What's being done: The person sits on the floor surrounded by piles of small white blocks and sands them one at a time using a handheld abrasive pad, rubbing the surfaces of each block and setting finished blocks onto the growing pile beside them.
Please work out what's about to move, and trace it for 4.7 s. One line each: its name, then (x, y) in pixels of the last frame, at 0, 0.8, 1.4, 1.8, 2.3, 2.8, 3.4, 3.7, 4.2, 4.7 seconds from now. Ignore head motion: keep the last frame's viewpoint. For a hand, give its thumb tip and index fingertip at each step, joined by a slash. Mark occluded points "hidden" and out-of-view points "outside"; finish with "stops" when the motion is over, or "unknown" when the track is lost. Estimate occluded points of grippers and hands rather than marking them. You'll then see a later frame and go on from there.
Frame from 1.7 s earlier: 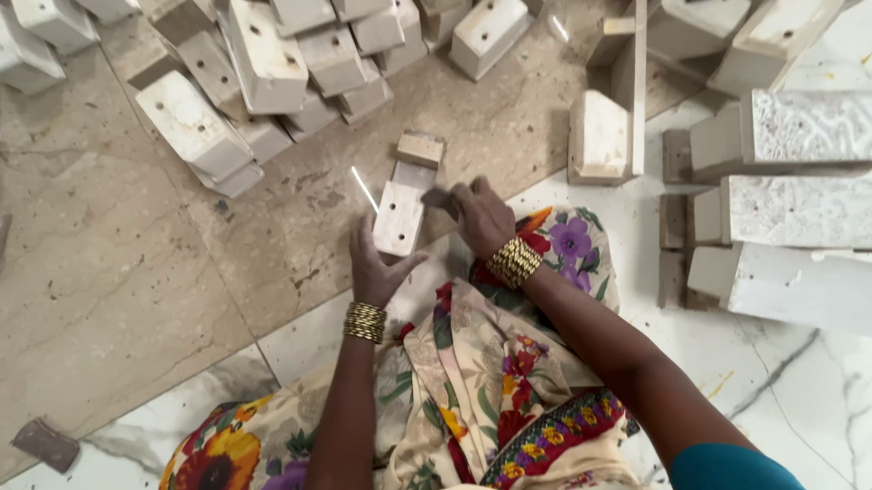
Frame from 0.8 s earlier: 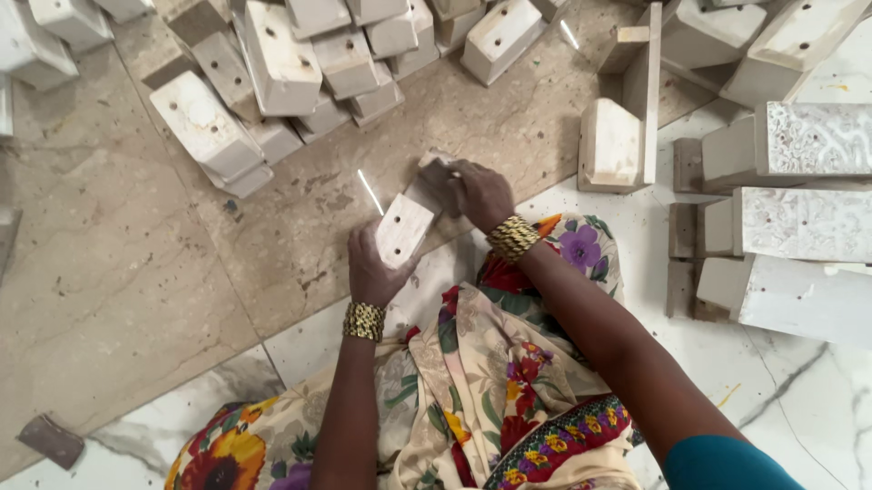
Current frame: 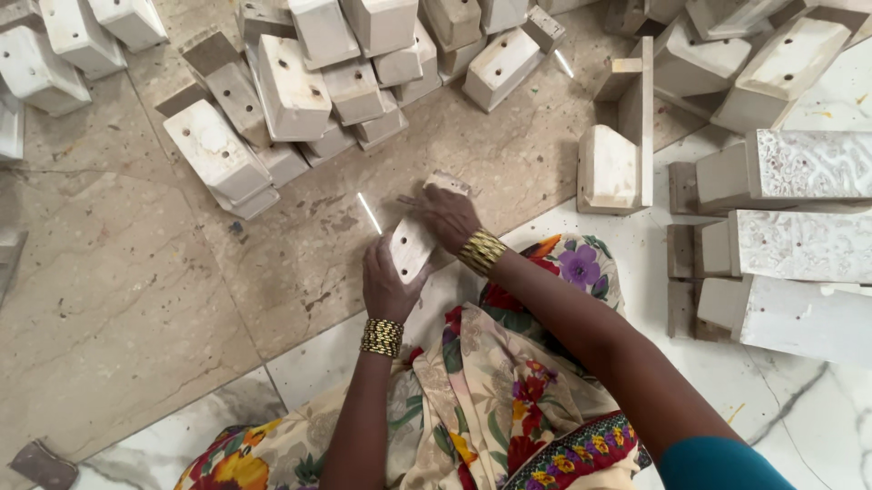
small white wooden bracket block: (416, 238) (419, 251) (421, 252) (411, 244) (358, 268) (382, 259) (203, 90) (218, 93) stops
small cream wooden bracket block with speckled end: (508, 61) (508, 61) (508, 61) (508, 61) (508, 61) (508, 61) (508, 61) (508, 61) (514, 63) (455, 142)
dark gray abrasive pad: (414, 204) (437, 190) (421, 213) (478, 239) (423, 219) (443, 195) (453, 180) (442, 178) (436, 227) (430, 274)
left hand: (430, 266)/(386, 231) (419, 286)/(383, 246) (432, 275)/(391, 241) (412, 276)/(374, 237) (428, 258)/(394, 213) (383, 283)/(348, 244) (213, 81)/(122, 77) (216, 94)/(163, 74) (511, 107)/(478, 53) (443, 188)/(418, 140)
right hand: (416, 206)/(416, 197) (443, 185)/(442, 180) (415, 215)/(420, 208) (476, 234)/(482, 233) (430, 216)/(428, 210) (452, 189)/(458, 194) (460, 179)/(456, 184) (451, 180)/(445, 187) (425, 269)/(429, 257) (432, 273)/(420, 259)

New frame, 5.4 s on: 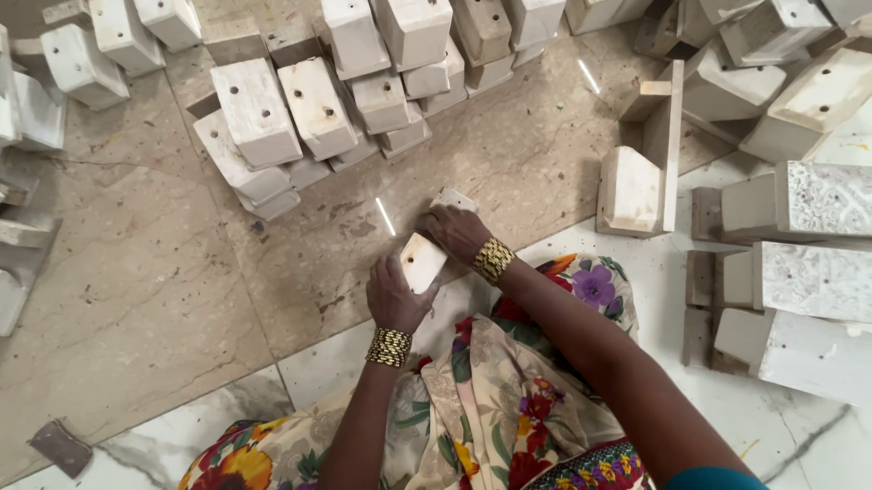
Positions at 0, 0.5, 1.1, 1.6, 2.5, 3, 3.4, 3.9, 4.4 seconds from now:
small cream wooden bracket block with speckled end: (425, 253) (426, 252) (418, 250) (426, 244) (414, 237) (414, 234) (419, 227) (421, 215) (429, 213)
dark gray abrasive pad: (426, 222) (457, 188) (440, 201) (461, 240) (468, 218) (453, 235) (441, 248) (413, 259) (400, 240)
left hand: (436, 282)/(398, 250) (431, 285)/(396, 243) (431, 282)/(388, 238) (435, 273)/(397, 231) (429, 292)/(371, 229) (430, 278)/(381, 232) (436, 278)/(386, 235) (406, 260)/(403, 250) (401, 250)/(403, 255)
right hand: (429, 230)/(420, 220) (466, 185)/(466, 181) (445, 207)/(447, 201) (459, 235)/(454, 232) (472, 221)/(469, 214) (424, 235)/(419, 227) (429, 263)/(435, 250) (428, 261)/(426, 251) (402, 245)/(441, 189)

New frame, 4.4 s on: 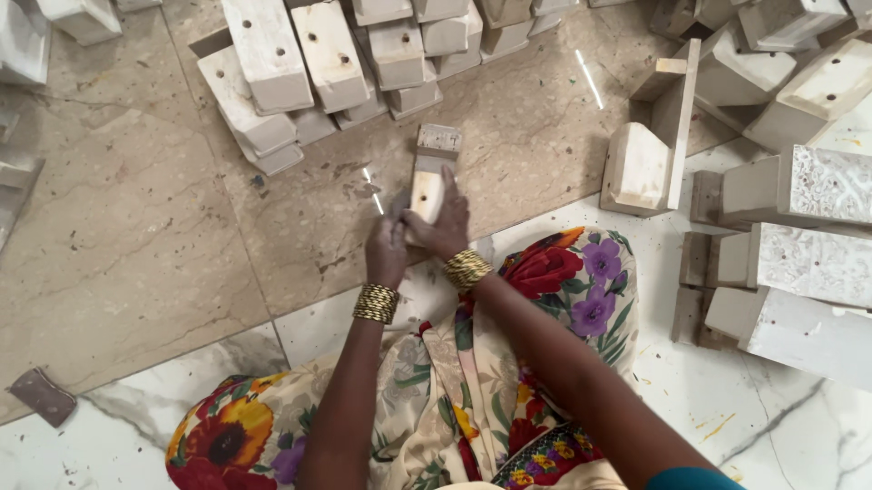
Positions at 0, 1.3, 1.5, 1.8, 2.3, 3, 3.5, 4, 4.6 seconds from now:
small cream wooden bracket block with speckled end: (431, 182) (431, 163) (422, 189) (446, 151) (431, 155) (406, 204) (409, 221) stops
dark gray abrasive pad: (399, 208) (450, 204) (374, 88) (464, 223) (434, 193) (390, 218) (475, 165) (435, 177) (398, 197)
left hand: (400, 218)/(401, 224) (429, 186)/(434, 157) (361, 108)/(362, 76) (446, 228)/(450, 201) (417, 189)/(424, 165) (391, 212)/(373, 199) (408, 247)/(373, 201) (409, 250)/(373, 211) (419, 243)/(384, 203)
right hand: (402, 213)/(445, 159) (480, 177)/(447, 174) (465, 188)/(436, 185) (485, 165)/(462, 159) (473, 174)/(447, 170) (414, 208)/(417, 186) (482, 162)/(484, 146) (441, 171)/(440, 174) (396, 197)/(402, 188)

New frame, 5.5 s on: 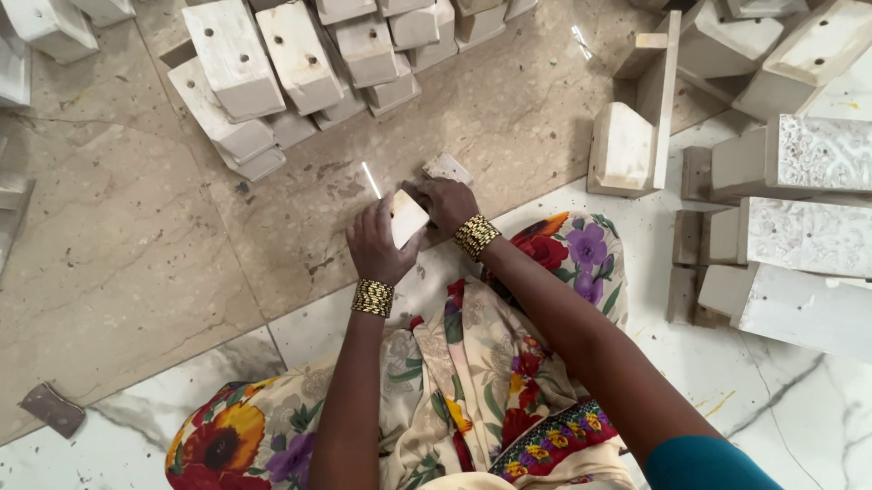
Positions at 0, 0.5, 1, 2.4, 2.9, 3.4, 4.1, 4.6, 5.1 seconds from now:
small cream wooden bracket block with speckled end: (411, 211) (402, 194) (416, 182) (195, 161) stops
larger cream wooden bracket block: (634, 128) (634, 128) (634, 128) (634, 128) (634, 128) (598, 101) (451, 153) (417, 196) (413, 198)
dark gray abrasive pad: (416, 193) (429, 220) (323, 231) (261, 251) (340, 228) (333, 233) (340, 237) (386, 237) (441, 241)
left hand: (420, 230)/(387, 193) (395, 225)/(375, 208) (309, 225)/(303, 217) (249, 251)/(240, 246) (330, 218)/(333, 214) (323, 225)/(320, 217) (335, 231)/(335, 220) (386, 228)/(382, 237) (388, 226)/(372, 209)
right hand: (417, 193)/(413, 190) (433, 211)/(432, 206) (358, 215)/(375, 195) (298, 199)/(247, 180) (574, 139)/(655, 85) (557, 101)/(640, 80) (474, 148)/(457, 162) (431, 202)/(434, 181) (443, 223)/(444, 228)

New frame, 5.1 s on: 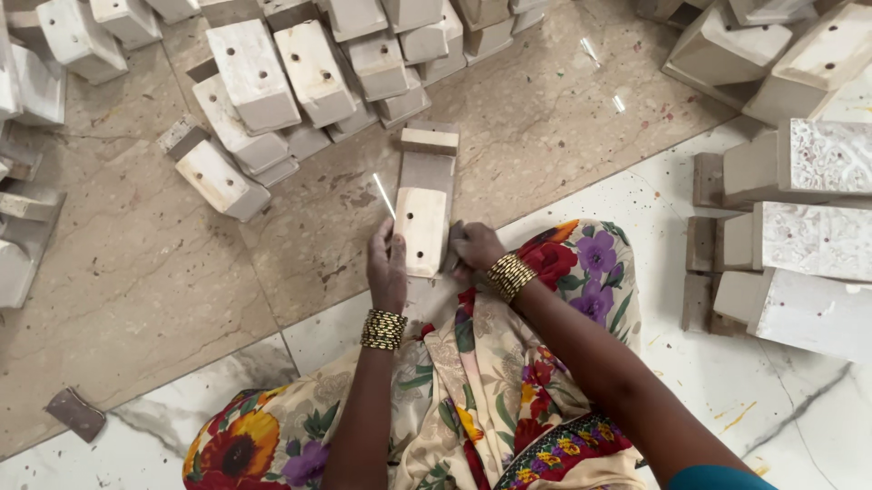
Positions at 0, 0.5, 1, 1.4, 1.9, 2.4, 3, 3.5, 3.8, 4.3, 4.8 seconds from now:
larger cream wooden bracket block: (424, 208) (410, 211) (429, 220) (431, 215) (428, 222) (424, 224) (409, 219) (404, 227) (391, 213) (400, 222) (403, 236)
dark gray abrasive pad: (452, 250) (437, 228) (404, 174) (479, 204) (462, 249) (405, 174) (444, 209) (436, 170) (487, 168) (455, 225) (472, 199)
left hand: (400, 235)/(384, 219) (390, 236)/(373, 222) (439, 254)/(395, 210) (441, 249)/(395, 204) (433, 261)/(393, 213) (434, 255)/(390, 212) (404, 261)/(372, 210) (403, 262)/(365, 219) (398, 245)/(351, 210) (395, 258)/(361, 211) (396, 269)/(361, 222)
right hand: (453, 233)/(455, 238) (447, 215)/(440, 215) (401, 185)/(402, 171) (473, 202)/(481, 198) (460, 231)/(442, 230) (415, 196)/(409, 184) (452, 212)/(452, 210) (441, 165)/(442, 160) (492, 166)/(493, 160) (464, 235)/(459, 224) (488, 197)/(477, 188)

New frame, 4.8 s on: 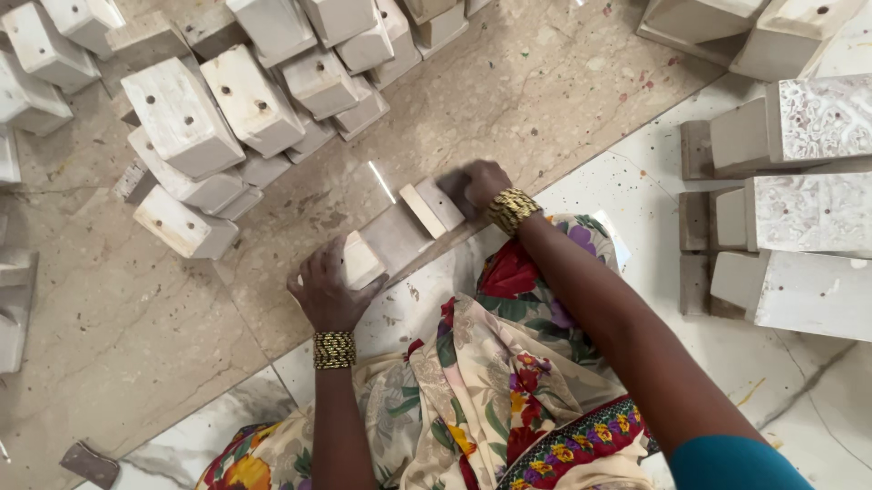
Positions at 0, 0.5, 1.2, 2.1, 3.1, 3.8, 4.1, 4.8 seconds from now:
larger cream wooden bracket block: (386, 245) (395, 257) (382, 230) (427, 178) (414, 209) (433, 191) (407, 189) (390, 202)
dark gray abrasive pad: (456, 191) (425, 192) (373, 182) (390, 250) (411, 269) (428, 243) (329, 116) (297, 124)
left hand: (385, 278)/(341, 236) (399, 288)/(364, 238) (353, 252)/(323, 243) (334, 234)/(355, 225) (402, 264)/(408, 250) (410, 253)/(408, 236) (354, 149)/(350, 126) (318, 149)/(321, 121)
right hand: (472, 187)/(460, 178) (428, 185)/(427, 182) (378, 183)/(377, 176) (400, 250)/(393, 242) (405, 202)/(403, 184) (464, 182)/(441, 181) (461, 198)/(416, 195) (450, 206)/(409, 205)

